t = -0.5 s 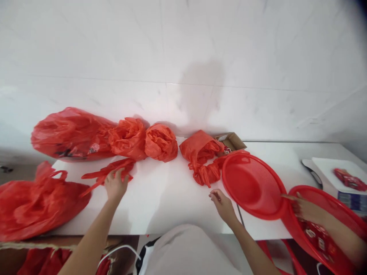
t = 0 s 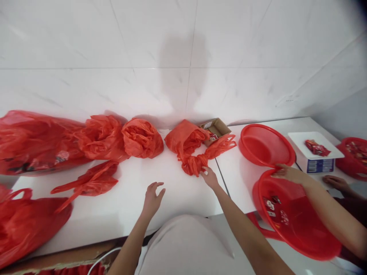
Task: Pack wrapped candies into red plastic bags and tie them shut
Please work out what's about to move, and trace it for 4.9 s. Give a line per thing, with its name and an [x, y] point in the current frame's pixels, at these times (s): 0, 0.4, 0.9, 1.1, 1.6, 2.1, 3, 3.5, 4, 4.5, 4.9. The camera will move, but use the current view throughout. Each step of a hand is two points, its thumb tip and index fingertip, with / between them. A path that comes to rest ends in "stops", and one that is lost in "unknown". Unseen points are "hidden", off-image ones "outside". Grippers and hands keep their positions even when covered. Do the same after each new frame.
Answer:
small red plastic bag: [191, 166] [181, 179] [164, 192] [163, 191] [165, 191] [160, 202] [167, 205] [172, 207] [185, 192] [182, 196] [174, 197]
crumpled red plastic bag: [201, 161] [195, 174] [188, 184] [188, 182] [193, 175] [195, 151] [179, 144] stops
left hand: [163, 189]/[164, 184] [178, 190]/[171, 175] [162, 184]/[163, 183] [161, 182]/[162, 182] [162, 183]/[163, 182] [156, 191]/[157, 191] unknown
right hand: [202, 171]/[201, 168] [180, 194]/[181, 203] [192, 190]/[190, 181] [191, 199]/[187, 188] [191, 180]/[198, 168] [196, 158]/[198, 157] [180, 166]/[179, 161] [179, 187]/[181, 189] [200, 169]/[199, 171] [191, 170]/[192, 172] [181, 182]/[185, 183]

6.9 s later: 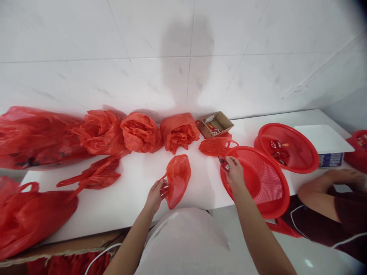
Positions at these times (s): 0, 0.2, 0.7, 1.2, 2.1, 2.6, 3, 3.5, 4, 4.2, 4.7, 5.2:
small red plastic bag: [178, 180] [177, 185] [173, 187] [174, 186] [178, 184] [178, 184] [179, 184] [179, 184] [176, 185] [176, 185] [174, 183] [178, 189]
handful of dark red wrapped candies: [224, 164] [186, 172] [183, 180] [175, 182] [179, 180] [179, 180] [180, 180] hidden hidden hidden hidden hidden
handful of red and white wrapped candies: [239, 189] [239, 189] [239, 189] [239, 189] [239, 189] [234, 187] [237, 176] [178, 179] [173, 182] [174, 182] [171, 185] [172, 189]
left hand: [164, 179]/[166, 182] [167, 178]/[171, 179] [148, 182]/[152, 180] [156, 184]/[161, 180] [162, 184]/[166, 181] [162, 183]/[166, 180] [163, 182]/[167, 178] [164, 182]/[167, 178] [162, 185]/[165, 179] [160, 186]/[164, 181] [145, 187]/[150, 187] [157, 190]/[159, 193]
right hand: [224, 159]/[224, 159] [187, 164]/[186, 166] [184, 171]/[185, 173] [176, 177]/[176, 179] [229, 171]/[231, 167] [232, 181]/[237, 178] [232, 172]/[234, 174] [174, 180]/[173, 179] [179, 175]/[172, 172] [188, 175]/[185, 172] [198, 164]/[192, 164] [195, 177]/[198, 176]

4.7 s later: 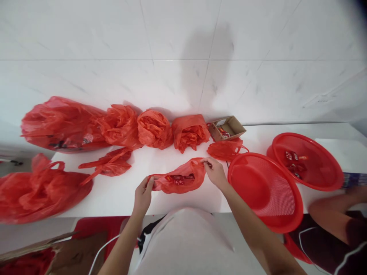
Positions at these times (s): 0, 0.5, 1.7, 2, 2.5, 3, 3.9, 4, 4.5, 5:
small red plastic bag: [181, 179] [184, 185] [187, 179] [186, 179] [182, 183] [177, 204] [175, 197] [175, 200] [175, 190] [180, 186]
left hand: [154, 178]/[158, 179] [165, 182]/[167, 186] [158, 180]/[161, 181] [158, 180]/[162, 182] [150, 181]/[157, 184] [184, 198]/[185, 197] [166, 197]/[175, 193] [165, 193]/[174, 187] [153, 197]/[157, 204] [177, 193]/[179, 179]
right hand: [206, 164]/[200, 163] [201, 177]/[204, 176] [215, 161]/[211, 160] [215, 167]/[213, 165] [208, 164]/[212, 162] [177, 194]/[169, 192] [175, 182]/[168, 182] [174, 185]/[169, 188] [197, 179]/[197, 184] [182, 191]/[184, 179]

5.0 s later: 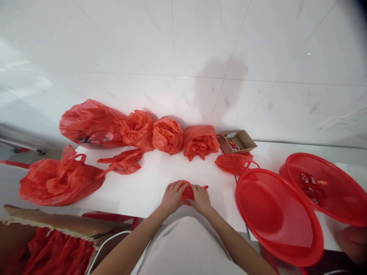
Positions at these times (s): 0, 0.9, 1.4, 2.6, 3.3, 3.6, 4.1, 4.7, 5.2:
small red plastic bag: [186, 192] [186, 191] [185, 189] [184, 205] [186, 203] [185, 203] [185, 200] [126, 183] [128, 168]
left hand: [183, 199]/[186, 185] [176, 185]/[179, 184] [176, 182]/[179, 181] [181, 197]/[182, 196] [182, 195]/[182, 195] [180, 198]/[179, 192] [182, 200]/[181, 187] [121, 179]/[125, 179] [115, 169]/[121, 159]
right hand: [188, 199]/[190, 186] [198, 189]/[194, 185] [196, 187]/[193, 183] [192, 197]/[191, 198] [192, 196]/[192, 196] [190, 197]/[193, 194] [191, 195]/[193, 196] [192, 196]/[193, 198] [194, 196]/[195, 199]

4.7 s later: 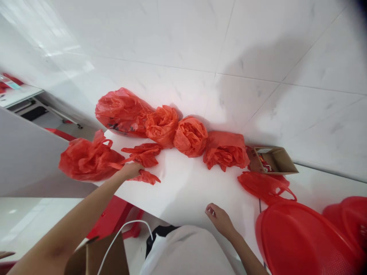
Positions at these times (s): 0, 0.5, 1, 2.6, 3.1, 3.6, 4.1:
small red plastic bag: [143, 176] [148, 162] stops
tied red plastic bag: [144, 154] [147, 152] [151, 151] [156, 150] stops
red plastic basket: [355, 228] [355, 228] [355, 228] [355, 228] outside outside [225, 215]
left hand: [140, 172]/[143, 172] [136, 160]/[142, 151] [148, 153]/[148, 153] [193, 200]/[193, 193] [192, 201]/[192, 194] [212, 202]/[208, 190] [194, 201]/[193, 189]

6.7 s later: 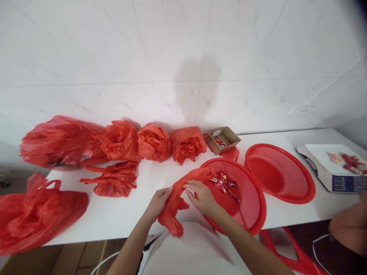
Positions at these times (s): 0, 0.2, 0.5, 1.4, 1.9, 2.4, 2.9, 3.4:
flat red plastic bag: [178, 199] [175, 212] [169, 201] [178, 204] [175, 197] [176, 196] [172, 198] [172, 197]
handful of red wrapped candies: [215, 179] [215, 179] [215, 179] [215, 179] [215, 178] [182, 194] [171, 203] [171, 203]
left hand: [173, 187]/[176, 195] [175, 195]/[176, 204] [142, 183]/[145, 186] [167, 203]/[168, 201] [159, 193]/[165, 191] [162, 193]/[168, 189] [157, 196]/[159, 194] [157, 194]/[160, 194]
right hand: [188, 194]/[182, 190] [177, 204]/[175, 197] [187, 210]/[186, 212] [195, 182]/[191, 182] [212, 178]/[209, 177] [184, 185]/[183, 186] [193, 181]/[189, 178] unknown

